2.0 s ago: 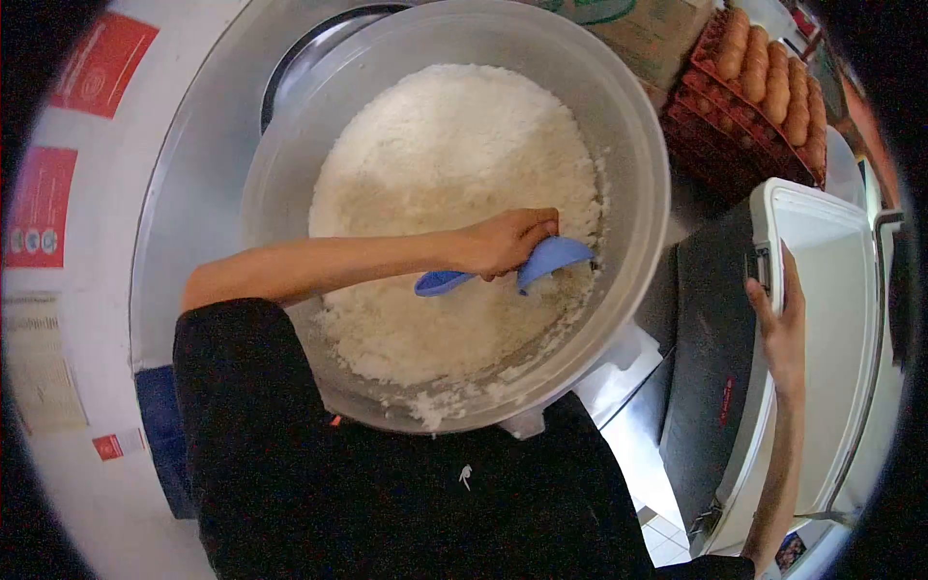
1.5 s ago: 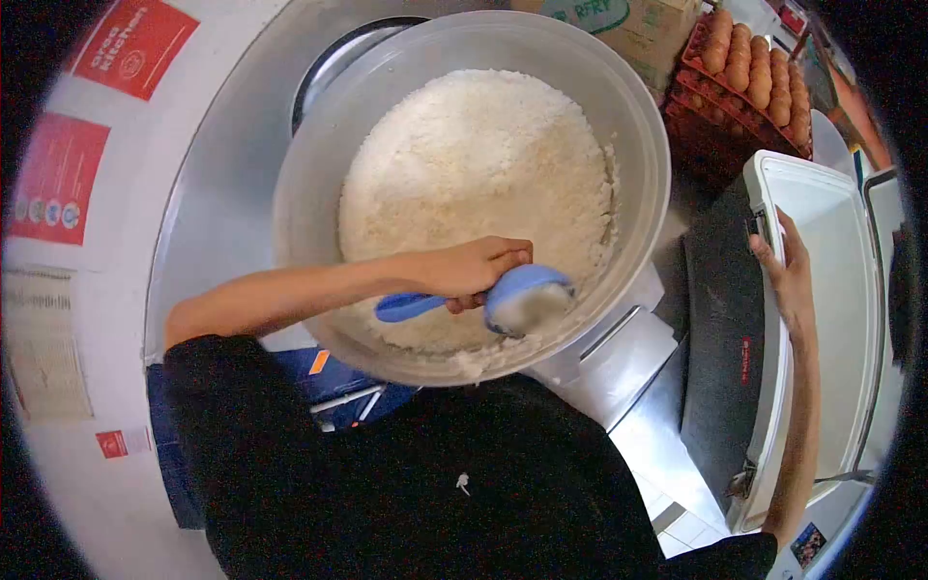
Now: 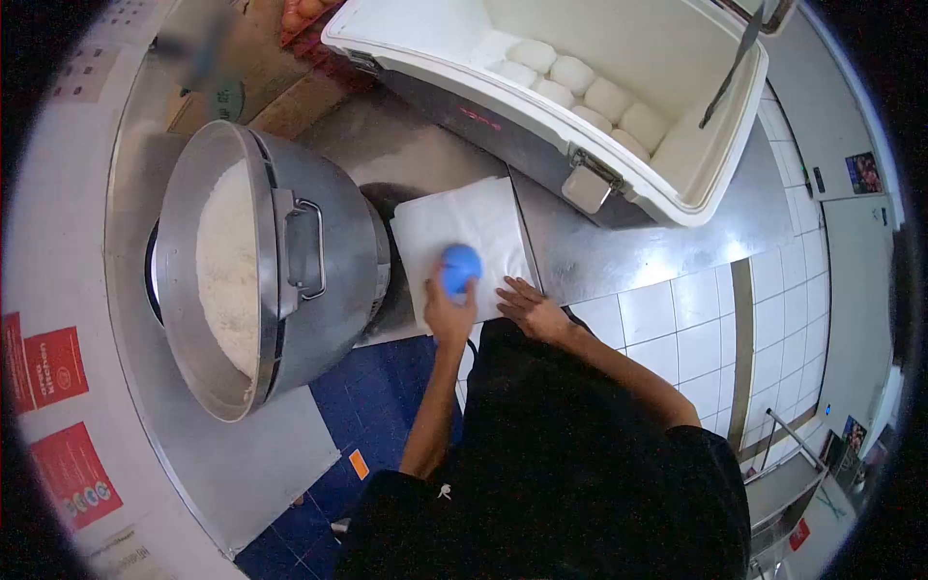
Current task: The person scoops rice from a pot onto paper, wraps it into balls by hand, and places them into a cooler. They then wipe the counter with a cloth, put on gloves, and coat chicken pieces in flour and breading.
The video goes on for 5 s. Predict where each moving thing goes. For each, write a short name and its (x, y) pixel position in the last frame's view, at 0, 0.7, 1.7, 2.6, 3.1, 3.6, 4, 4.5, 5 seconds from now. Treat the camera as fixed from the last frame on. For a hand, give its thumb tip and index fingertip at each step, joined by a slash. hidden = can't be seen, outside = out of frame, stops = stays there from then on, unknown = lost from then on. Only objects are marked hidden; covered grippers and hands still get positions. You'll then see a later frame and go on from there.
blue plastic rice scoop: (460, 270) (460, 258) (275, 223) stops
white paper wrapper with rice ball: (461, 239) (461, 239) (449, 263) (464, 263) (460, 268) (466, 272) (466, 262) (461, 277) (435, 249)
left hand: (472, 276)/(439, 259) (468, 266)/(445, 254) (436, 297)/(432, 295) (448, 273)/(431, 258) (436, 250)/(409, 221) (448, 298)/(449, 287) (447, 265)/(435, 250) (455, 295)/(439, 273) (410, 251)/(422, 228)
right hand: (513, 317)/(501, 302) (509, 311)/(501, 304) (497, 282)/(497, 278) (484, 236)/(493, 229) (468, 241)/(460, 238) (503, 282)/(492, 272) (489, 258)/(488, 222) (472, 288)/(476, 262) (422, 256)/(446, 221)

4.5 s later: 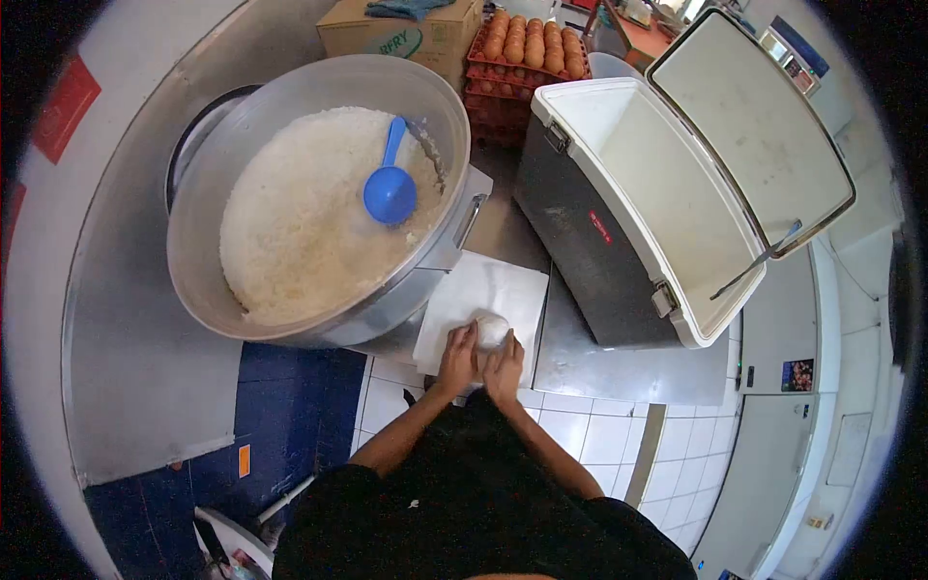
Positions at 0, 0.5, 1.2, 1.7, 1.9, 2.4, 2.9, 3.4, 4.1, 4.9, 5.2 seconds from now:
blue plastic rice scoop: (390, 188) (390, 188) (390, 188) (370, 198) (384, 167) (340, 206) (313, 252) (399, 259) (307, 265) (461, 337) (454, 317)
white paper wrapper with rice ball: (490, 331) (518, 296) (648, 129) (570, 174) (576, 176) hidden hidden hidden hidden hidden hidden
left hand: (476, 344)/(477, 318) (506, 286)/(510, 275) (521, 106)/(513, 88) (399, 135)/(383, 108) (383, 110)/(363, 77) (331, 167)/(337, 165) (318, 211)/(316, 216) (391, 201)/(393, 217) (333, 217)/(345, 239) (497, 342)/(479, 318) (487, 323)/(474, 299)
right hand: (495, 344)/(509, 325) (509, 295)/(537, 281) (638, 127)/(647, 121) (557, 168)/(577, 164) (564, 196)/(565, 165) (587, 120)/(573, 126) (564, 148)/(567, 125) (561, 147)/(563, 125) (566, 151)/(569, 122) (493, 379)/(495, 361) (491, 375)/(492, 364)

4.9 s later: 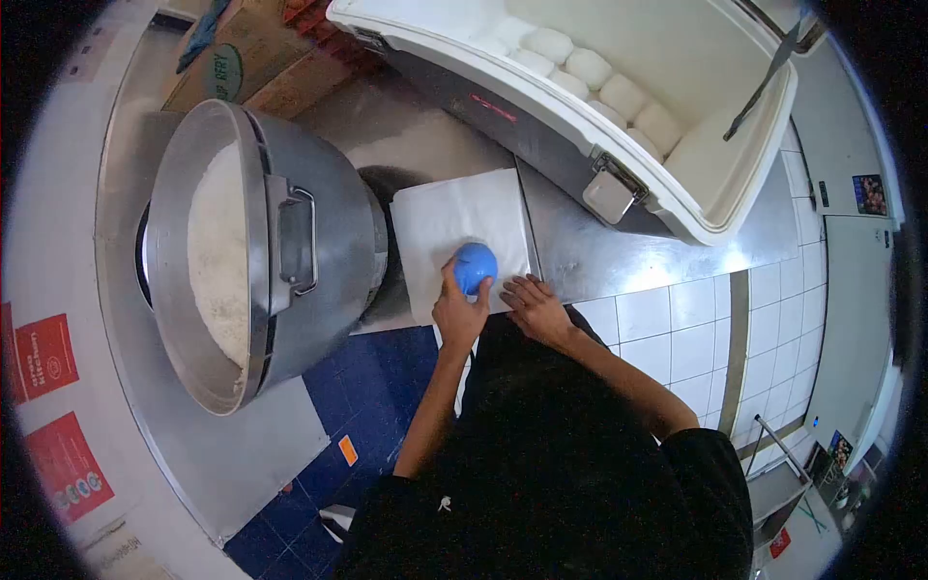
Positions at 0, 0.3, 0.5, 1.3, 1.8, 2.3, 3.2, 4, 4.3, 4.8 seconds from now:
blue plastic rice scoop: (473, 268) (467, 239) (469, 252) (214, 292) (277, 273) stops
white paper wrapper with rice ball: (461, 241) (461, 241) (461, 241) (461, 241) (440, 251) (428, 254) (454, 256) (454, 253) (440, 266) (462, 282)
left hand: (489, 274)/(456, 258) (478, 251)/(450, 233) (477, 252)/(450, 236) (185, 339)/(163, 336) (419, 251)/(414, 248) (446, 263)/(442, 251) (448, 259)/(415, 243) (481, 256)/(439, 218) (427, 242)/(422, 217) (443, 290)/(442, 270)
right hand: (512, 310)/(506, 290) (510, 305)/(506, 292) (513, 301)/(510, 294) (511, 298)/(497, 285) (471, 227)/(483, 230) (442, 239)/(432, 232) (489, 243)/(492, 216) (489, 215)/(486, 198) (490, 264)/(481, 261) (501, 282)/(493, 266)

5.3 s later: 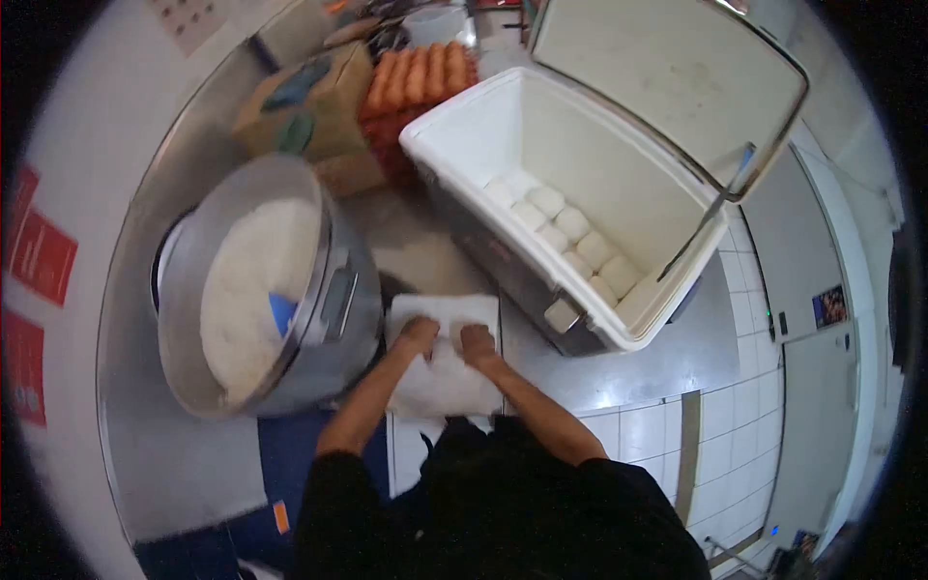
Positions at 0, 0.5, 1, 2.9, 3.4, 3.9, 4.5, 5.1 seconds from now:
white paper wrapper with rice ball: (447, 345) (437, 361) (418, 334) hidden hidden hidden hidden hidden
left hand: (428, 348)/(431, 329) (425, 375)/(421, 357) (395, 338)/(409, 323) (714, 371)/(707, 377) (727, 135)/(722, 132) (635, 92)/(633, 97) (495, 13)/(497, 17) (444, 9)/(445, 8)
right hand: (467, 343)/(468, 330) (449, 363)/(461, 348) (413, 341)/(435, 315) (779, 314)/(776, 311) (779, 251)/(776, 256) (697, 143)/(698, 146) (559, 15)/(559, 17) outside

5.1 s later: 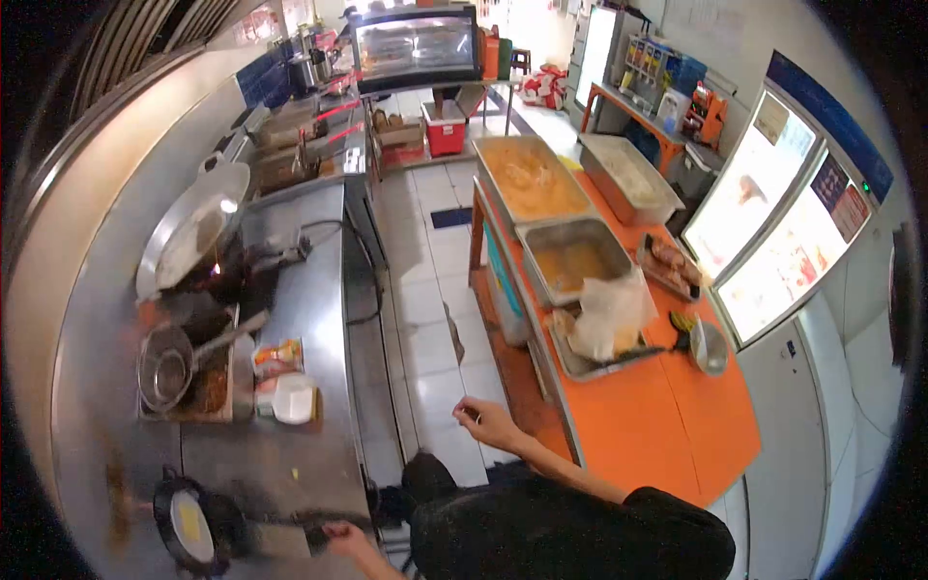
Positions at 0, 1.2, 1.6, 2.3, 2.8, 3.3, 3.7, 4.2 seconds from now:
left hand: (325, 528)/(325, 517) (503, 144)/(504, 140) (522, 161)/(528, 163) (532, 163)/(533, 169) (535, 171)/(540, 179) (527, 155)/(527, 163) (535, 159)/(538, 164) (545, 159)/(546, 167)
right hand: (458, 410)/(460, 410) (519, 146)/(520, 149) (523, 159)/(530, 170) (526, 163)/(531, 164) (525, 164)/(527, 164) (542, 166)/(550, 171) (547, 166)/(546, 168) (568, 158)/(561, 154)

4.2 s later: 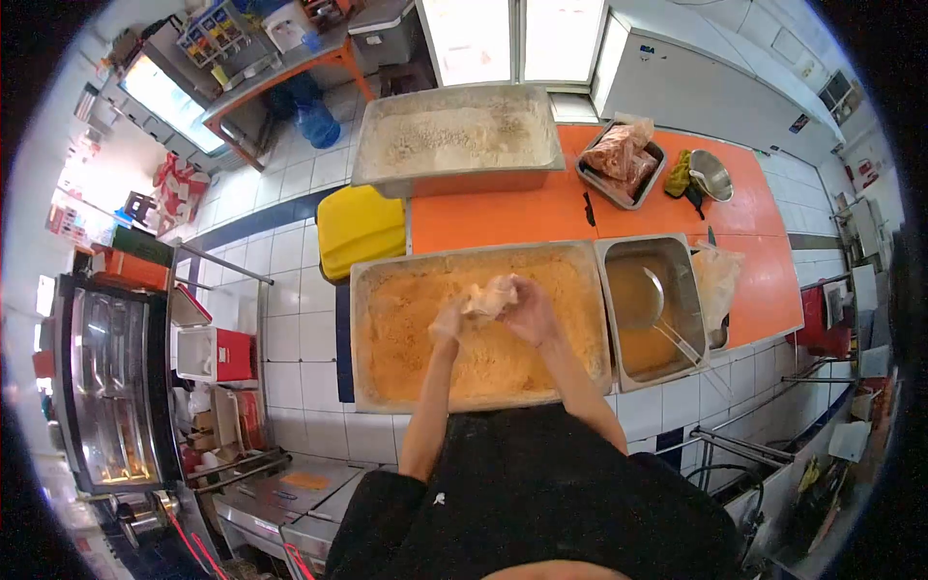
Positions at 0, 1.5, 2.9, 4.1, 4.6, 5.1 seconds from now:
clear plastic glove: (492, 297) (523, 312) (533, 307) (524, 304) (538, 275) (518, 291)
left hand: (453, 294)/(466, 296) (521, 338)/(512, 337) (499, 305)/(507, 289) (480, 289)/(500, 274) (543, 283)/(530, 286) (542, 316)/(537, 313)
right hand: (523, 274)/(501, 278) (497, 339)/(500, 326) (552, 311)/(555, 297) (552, 275)/(542, 283) (555, 271)/(536, 272) (512, 278)/(502, 281)

